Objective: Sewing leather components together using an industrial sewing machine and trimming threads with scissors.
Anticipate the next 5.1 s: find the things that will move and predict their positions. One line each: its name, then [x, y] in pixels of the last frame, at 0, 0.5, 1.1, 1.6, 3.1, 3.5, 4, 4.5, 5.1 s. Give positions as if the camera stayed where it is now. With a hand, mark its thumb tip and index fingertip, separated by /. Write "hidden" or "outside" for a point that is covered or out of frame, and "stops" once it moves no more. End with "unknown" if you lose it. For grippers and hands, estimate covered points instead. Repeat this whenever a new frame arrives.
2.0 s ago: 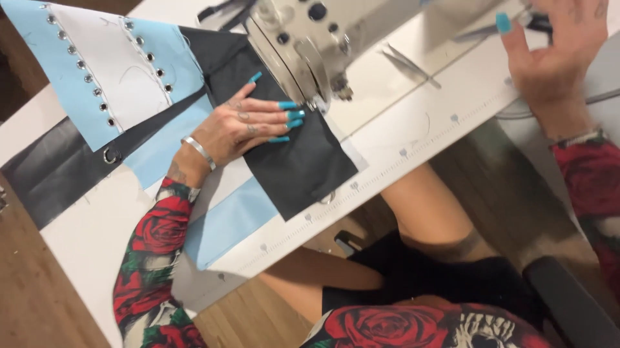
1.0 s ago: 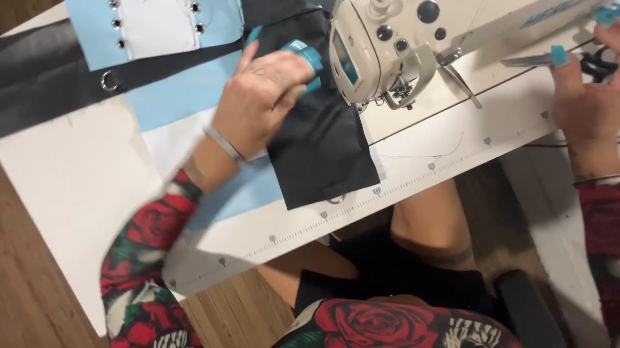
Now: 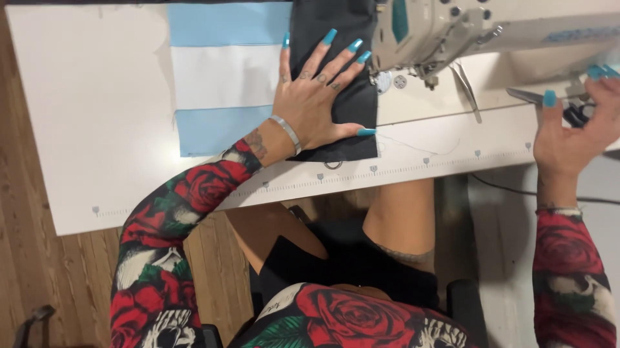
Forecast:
black, blue and white leather piece with eyelets: [271, 63] [265, 73] [265, 73] [261, 76] [264, 64] [272, 32] [246, 55] [233, 179] [262, 252]
left hand: [363, 130]/[361, 62] [356, 132]/[357, 63] [356, 132]/[357, 62] [354, 133]/[355, 63] [360, 116]/[355, 46] [353, 56]/[380, 28] [346, 73]/[361, 38] [362, 156]/[339, 118] [372, 233]/[373, 208]
right hand: [555, 93]/[586, 82] [545, 99]/[575, 85] [540, 103]/[577, 87] [535, 101]/[571, 86] [555, 101]/[580, 87] [574, 87]/[585, 85] [580, 94]/[578, 87] [592, 90]/[599, 76] [483, 170]/[488, 140]

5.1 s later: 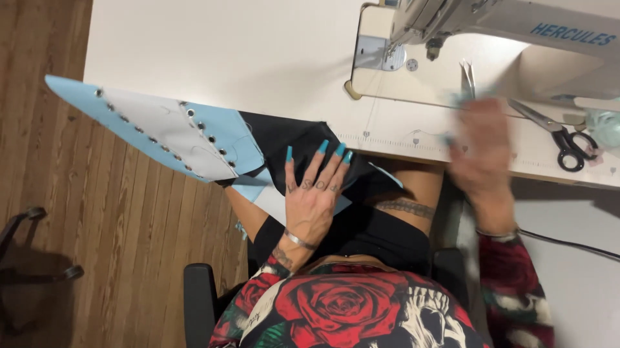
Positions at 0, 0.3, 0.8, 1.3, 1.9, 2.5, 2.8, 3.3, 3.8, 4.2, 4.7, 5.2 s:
black, blue and white leather piece with eyelets: [242, 155] [239, 169] [245, 175] [230, 193] [217, 237] [278, 222] [290, 225] [316, 213] [325, 212] [303, 219] [282, 238] [279, 225]
left hand: [342, 175]/[349, 152] [343, 190]/[341, 172] [329, 183]/[330, 176] [275, 220]/[261, 191] [220, 250]/[231, 177] [203, 249]/[205, 230] [229, 231]/[238, 234] [281, 241]/[287, 224] [266, 217]/[273, 210] [279, 245]/[290, 239] [284, 247]/[275, 225] [282, 236]/[279, 233]
right hand: [450, 137]/[462, 111] [355, 155]/[369, 150] [359, 91]/[379, 124] [305, 213]/[300, 162] [280, 261]/[285, 244] [422, 192]/[399, 181] [444, 209]/[420, 200] [443, 183]/[431, 187] [404, 169]/[402, 166] [326, 226]/[295, 196] [320, 219]/[315, 217] [328, 214]/[336, 218]

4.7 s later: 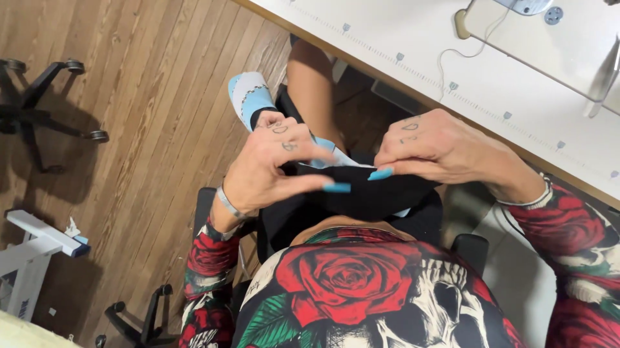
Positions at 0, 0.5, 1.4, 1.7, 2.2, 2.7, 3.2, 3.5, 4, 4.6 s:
black, blue and white leather piece with eyelets: [334, 174] [334, 158] [42, 101] outside outside [63, 279] [46, 265] [30, 279] [39, 254] [106, 200]
left hand: [333, 184]/[331, 156] [334, 171]/[330, 167] outside outside outside [33, 289]/outside [51, 278]/[33, 260] [24, 312]/[29, 272] outside outside
right hand: [387, 168]/[379, 165] [398, 166]/[400, 175] [200, 161]/[197, 86] [65, 144]/[41, 81] [13, 185]/outside [67, 230]/[39, 252] [51, 246]/[31, 240] [55, 258]/[18, 254] [94, 182]/[33, 161] [209, 110]/[209, 101]

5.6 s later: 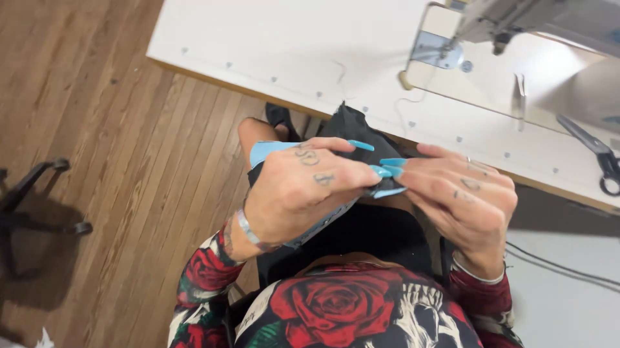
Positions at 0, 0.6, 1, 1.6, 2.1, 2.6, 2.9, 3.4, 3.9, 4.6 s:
black, blue and white leather piece with eyelets: [339, 169] [393, 170] [392, 203] [256, 189] [336, 88] [352, 59] [349, 57] [343, 51] [344, 46] [350, 33]
left hand: [365, 185]/[374, 178] [417, 187]/[426, 173] [417, 218]/[444, 184] [356, 121]/[373, 83] [400, 72]/[410, 43] [414, 78]/[436, 50] [410, 83]/[432, 51] [406, 81]/[427, 57] [406, 77]/[427, 60] [403, 62]/[429, 41]
right hand: [395, 183]/[397, 177] [431, 194]/[442, 184] [440, 218]/[448, 214] [407, 145]/[400, 161] [428, 78]/[425, 85] [440, 73]/[436, 88] [448, 73]/[439, 85] [447, 67]/[435, 78] [444, 64]/[433, 75] [451, 29]/[450, 52]

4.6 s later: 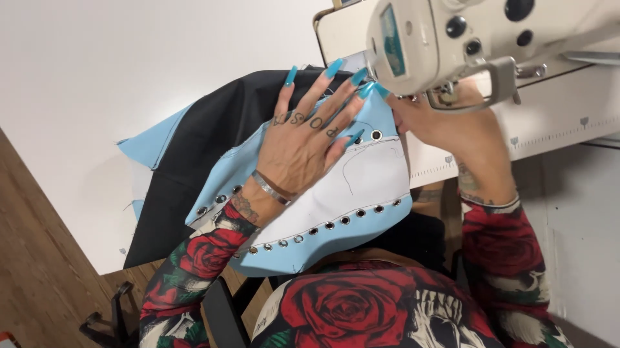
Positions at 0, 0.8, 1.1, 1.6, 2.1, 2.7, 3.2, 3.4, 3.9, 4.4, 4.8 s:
black, blue and white leather piece with eyelets: [266, 169] [264, 163] [266, 164] [270, 167] [272, 172] [285, 182] [327, 200] [332, 207] [313, 218] [305, 216] [304, 218]
left hand: [345, 134]/[361, 100] [345, 122]/[354, 87] [344, 120]/[356, 86] [343, 123]/[358, 89] [343, 123]/[357, 91] [349, 133]/[364, 96] [354, 143]/[371, 109] [357, 157]/[370, 121] [369, 158]/[368, 123] [385, 166]/[379, 155] [407, 198]/[397, 148]
right hand: [383, 92]/[398, 109] [381, 83]/[399, 98] [405, 77]/[404, 106] [405, 100]/[411, 128] [405, 96]/[412, 126] [397, 129]/[410, 116] [417, 171]/[408, 161] [424, 167]/[415, 167] [425, 167]/[425, 163] [412, 183]/[402, 169] [420, 176]/[426, 170]

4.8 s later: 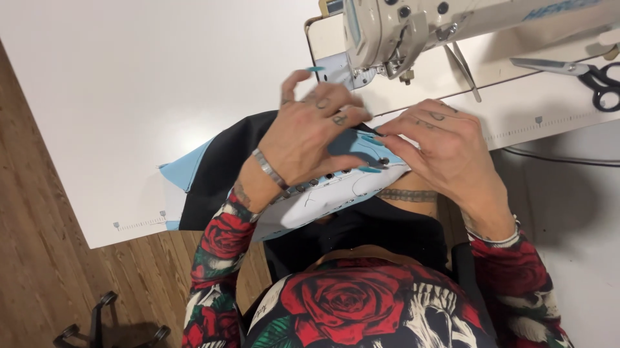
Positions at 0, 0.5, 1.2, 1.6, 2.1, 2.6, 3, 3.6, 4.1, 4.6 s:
black, blue and white leather piece with eyelets: [281, 174] [269, 172] [249, 157] [246, 149] [244, 145] [247, 135] [255, 135] [260, 136] [261, 136] [263, 156]
left hand: [371, 162]/[362, 118] [346, 137]/[349, 111] [323, 136]/[339, 107] [325, 133]/[340, 105] [322, 127]/[337, 99] [320, 115]/[333, 88] [325, 108]/[333, 79] [324, 107]/[333, 80] [325, 110]/[333, 82] [336, 114]/[341, 96]
right hand: [378, 137]/[384, 133] [373, 119]/[371, 120] [369, 106]/[372, 102] [367, 95]/[375, 91] [385, 99]/[394, 88] [362, 105]/[356, 92] [366, 98]/[357, 83] [367, 100]/[356, 86] [370, 104]/[362, 94] [542, 80]/[545, 72]

